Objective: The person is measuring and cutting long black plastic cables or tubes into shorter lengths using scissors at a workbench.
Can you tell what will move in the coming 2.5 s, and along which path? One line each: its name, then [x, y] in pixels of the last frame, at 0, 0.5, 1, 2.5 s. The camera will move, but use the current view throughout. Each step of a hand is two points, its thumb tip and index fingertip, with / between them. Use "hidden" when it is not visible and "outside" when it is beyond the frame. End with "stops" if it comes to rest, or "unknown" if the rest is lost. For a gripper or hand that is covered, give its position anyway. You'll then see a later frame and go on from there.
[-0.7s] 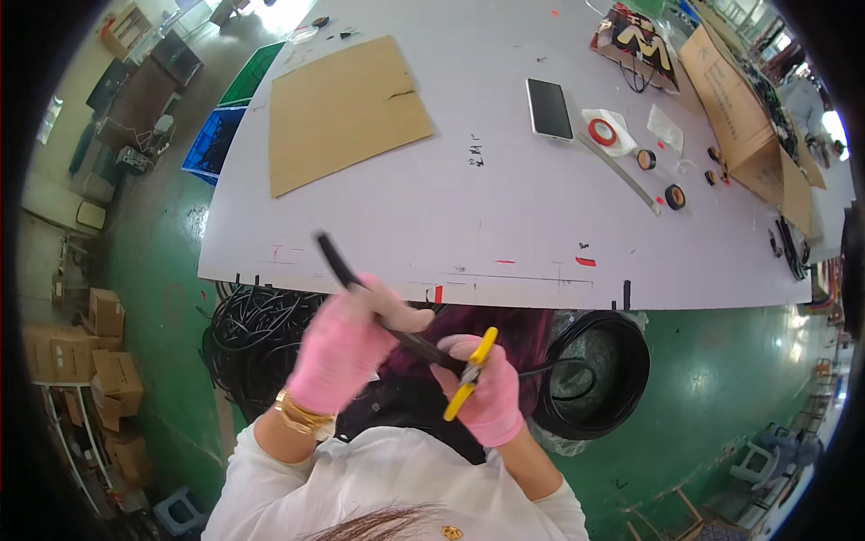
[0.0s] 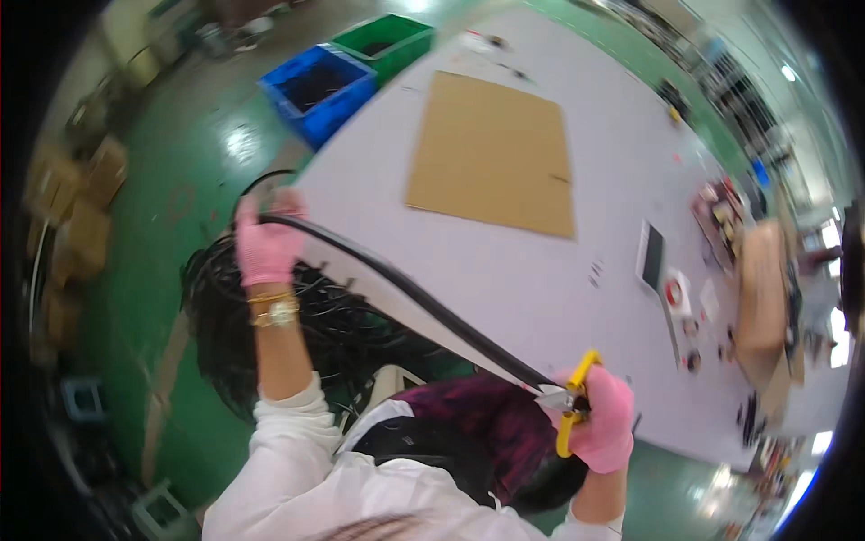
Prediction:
yellow-handled scissors: [573, 402] [560, 388] [583, 373] [570, 382]
left hand: [249, 196]/[268, 193] [364, 221]/[353, 209] [368, 221]/[343, 234] [352, 218]/[333, 226]
right hand: [544, 401]/[566, 386] [550, 378]/[554, 377] [551, 378]/[568, 372] [546, 387]/[549, 384]

